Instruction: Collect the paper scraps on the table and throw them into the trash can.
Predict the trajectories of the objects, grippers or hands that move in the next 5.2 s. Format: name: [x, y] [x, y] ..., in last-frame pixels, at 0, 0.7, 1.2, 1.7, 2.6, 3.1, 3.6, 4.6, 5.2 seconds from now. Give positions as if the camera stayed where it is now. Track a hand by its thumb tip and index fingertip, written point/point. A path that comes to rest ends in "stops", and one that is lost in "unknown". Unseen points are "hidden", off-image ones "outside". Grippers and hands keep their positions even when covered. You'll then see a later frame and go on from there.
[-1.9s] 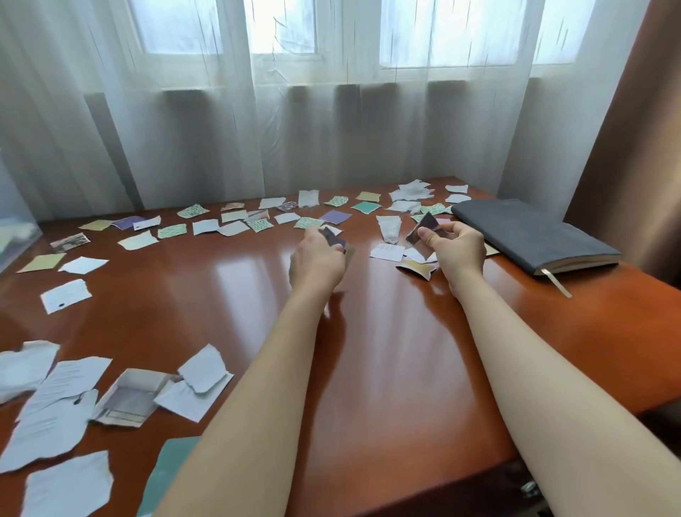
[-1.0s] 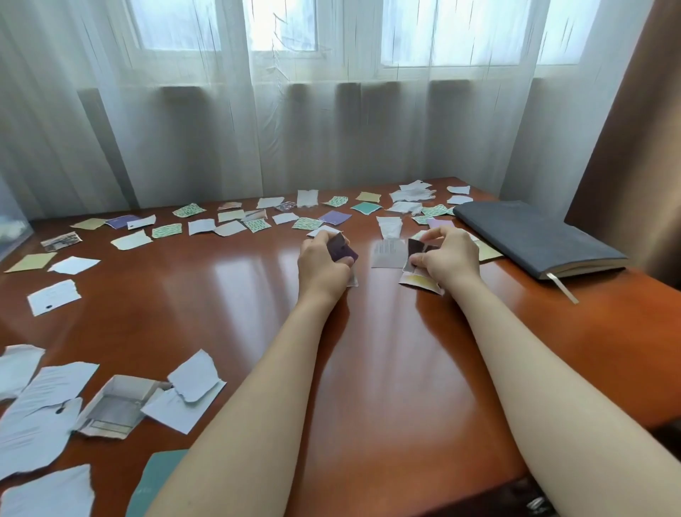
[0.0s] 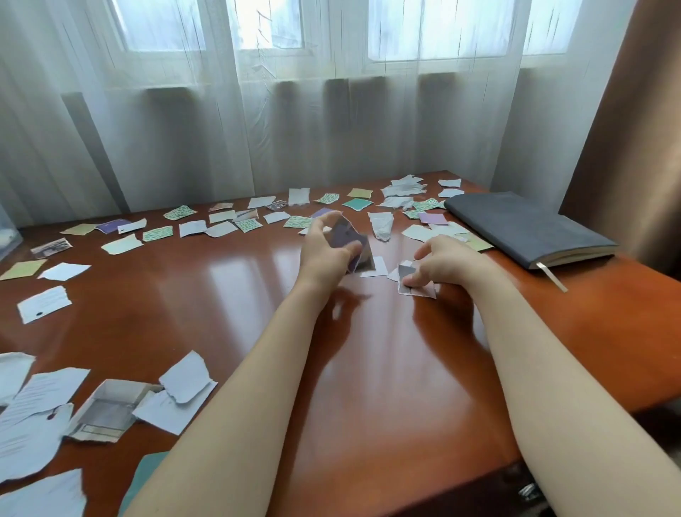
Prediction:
bunch of paper scraps with a dark purple piece: [349, 243] [369, 262] [372, 269] [367, 263] [358, 257] [351, 248] [376, 222] [377, 212] [404, 252]
bunch of paper scraps with a black and pink piece: [413, 277] [460, 231] [438, 255] [464, 224] [432, 234] [420, 258] [433, 234] [448, 226] [450, 249]
left hand: [356, 249]/[339, 214] [365, 271]/[375, 234] [367, 273]/[379, 249] [372, 275]/[373, 235] [365, 258]/[359, 223] [358, 247]/[339, 217] [381, 214]/[366, 208] [384, 217]/[371, 201] [410, 251]/[397, 232]
right hand: [402, 277]/[413, 262] [456, 229]/[469, 217] [443, 254]/[440, 257] [465, 214]/[469, 211] [423, 226]/[430, 223] [411, 255]/[431, 257] [427, 234]/[431, 226] [444, 224]/[453, 212] [449, 242]/[448, 236]

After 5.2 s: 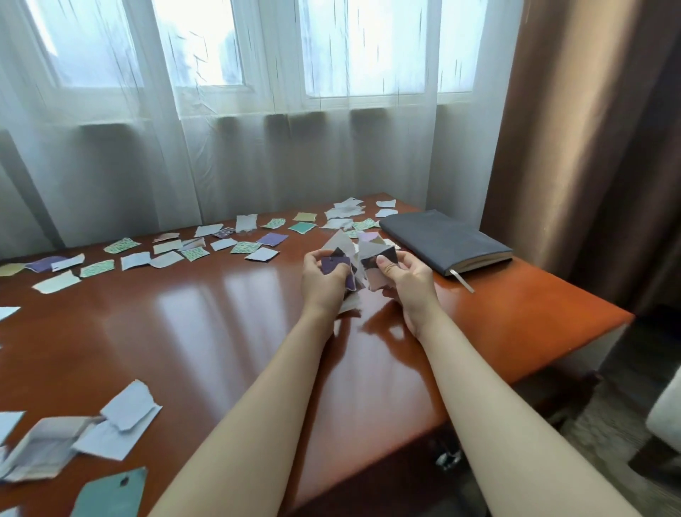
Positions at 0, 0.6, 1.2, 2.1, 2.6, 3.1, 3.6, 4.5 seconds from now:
bunch of paper scraps with a dark purple piece: [339, 269] [437, 298] [619, 381] outside hidden hidden hidden hidden
bunch of paper scraps with a black and pink piece: [378, 263] [448, 304] [640, 390] outside hidden hidden hidden hidden
left hand: [345, 268]/[332, 251] [417, 289]/[423, 282] [627, 395]/[605, 355] outside outside [614, 482]/[612, 482] [557, 286]/[548, 291] [361, 242]/[351, 232]
right hand: [376, 257]/[375, 252] [445, 292]/[441, 279] [644, 381]/[624, 354] outside outside [622, 473]/[607, 468] [623, 318]/[595, 311] [412, 234]/[398, 234]

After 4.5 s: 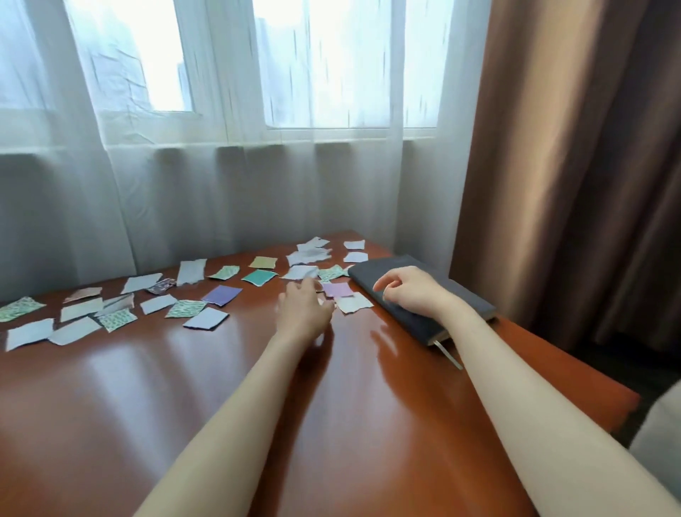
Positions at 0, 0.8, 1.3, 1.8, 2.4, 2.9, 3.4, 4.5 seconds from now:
bunch of paper scraps with a lilac piece: [337, 289] [332, 290] [351, 279] [352, 299] [350, 291] [346, 265] [335, 257] [339, 254]
bunch of white and green patterned paper scraps: [331, 273] [331, 273] [324, 283] [322, 279] [322, 310] [325, 311] [319, 303] [313, 299]
left hand: [328, 300]/[317, 286] [310, 278]/[320, 274] [306, 281]/[311, 271] [323, 283]/[308, 272] [319, 309]/[322, 293] [319, 309]/[320, 295] [312, 297]/[319, 287] [313, 313]/[311, 293]
right hand: [387, 292]/[371, 291] [333, 296]/[332, 276] [342, 281]/[335, 273] [344, 309]/[349, 292] [342, 296]/[346, 288] [337, 264]/[343, 258] [328, 257]/[330, 256] [334, 252]/[336, 255]

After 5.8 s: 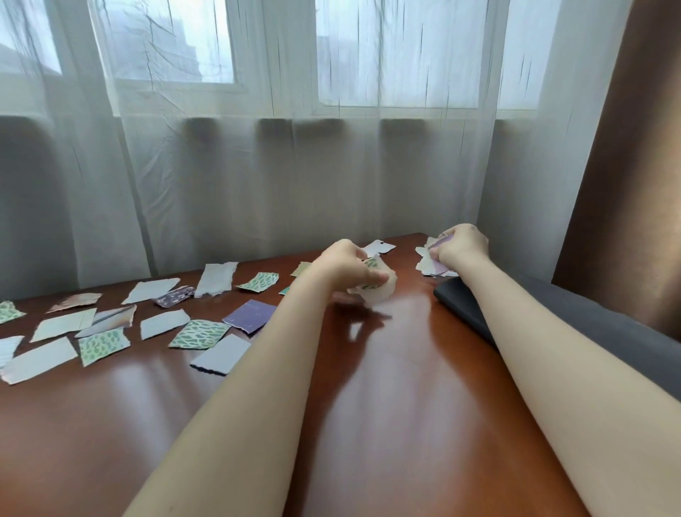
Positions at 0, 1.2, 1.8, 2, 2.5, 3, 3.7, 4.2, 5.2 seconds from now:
bunch of paper scraps with a lilac piece: [436, 256] [428, 270] [423, 276] [432, 276] [413, 294] [390, 333] [393, 402] [429, 378] [390, 360]
bunch of white and green patterned paper scraps: [373, 278] hidden [379, 256] [376, 268] [373, 298] [332, 347] [315, 403] [347, 392] [334, 378]
left hand: [387, 275]/[377, 272] [378, 237]/[377, 232] [379, 262]/[378, 257] [378, 273]/[377, 270] [373, 308]/[372, 296] [331, 368]/[333, 338] [303, 434]/[313, 388] [329, 414]/[338, 380] [342, 387]/[314, 343]
right hand: [447, 246]/[442, 244] [429, 265]/[437, 262] [431, 273]/[429, 261] [431, 272]/[427, 261] [414, 292]/[401, 282] [389, 321]/[359, 321] [393, 403]/[354, 373] [439, 365]/[446, 374] [378, 367]/[395, 352]

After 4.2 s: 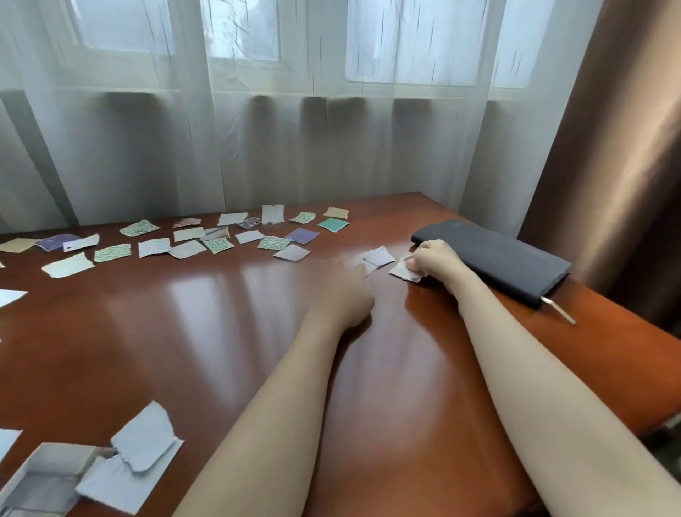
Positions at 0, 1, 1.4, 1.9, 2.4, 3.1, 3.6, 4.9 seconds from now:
bunch of paper scraps with a lilac piece: [408, 270] [387, 262] [401, 247] [369, 260] [373, 265] [355, 259] [354, 260] [378, 258]
bunch of white and green patterned paper scraps: [363, 270] [355, 267] [352, 267] [348, 268] [323, 251] [298, 244] [293, 236] [346, 261]
left hand: [354, 276]/[357, 267] [360, 268]/[344, 249] [354, 274]/[340, 254] [354, 274]/[343, 261] [329, 254]/[315, 234] [303, 250]/[286, 247] [305, 249]/[286, 233] [362, 256]/[357, 257]
right hand: [414, 265]/[417, 266] [380, 264]/[390, 258] [392, 247]/[400, 235] [372, 269]/[371, 261] [368, 265]/[375, 243] [357, 256]/[358, 238] [353, 255]/[356, 237] [371, 257]/[373, 239]

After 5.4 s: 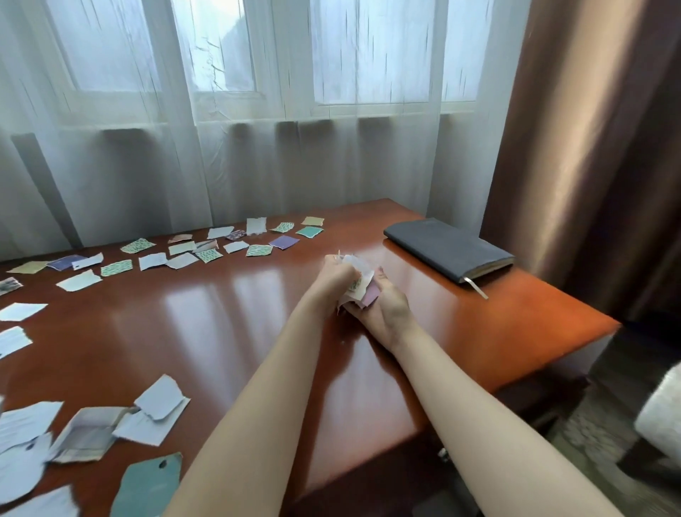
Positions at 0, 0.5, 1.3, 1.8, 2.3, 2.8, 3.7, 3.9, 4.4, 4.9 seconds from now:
bunch of paper scraps with a lilac piece: [364, 286] [442, 313] [676, 413] outside outside outside outside outside hidden hidden
bunch of white and green patterned paper scraps: [354, 278] [432, 316] [663, 413] outside outside outside outside outside hidden hidden
left hand: [364, 275]/[355, 267] [424, 308]/[431, 298] [653, 397]/[676, 401] outside outside outside [601, 339]/[607, 310] [516, 301]/[523, 275] [355, 278]/[361, 257] [292, 271]/[290, 264]
right hand: [370, 270]/[345, 263] [442, 314]/[441, 294] [671, 407]/[672, 383] outside outside outside [622, 369]/[599, 335] [569, 324]/[551, 290] [416, 290]/[400, 266] [351, 273]/[340, 260]

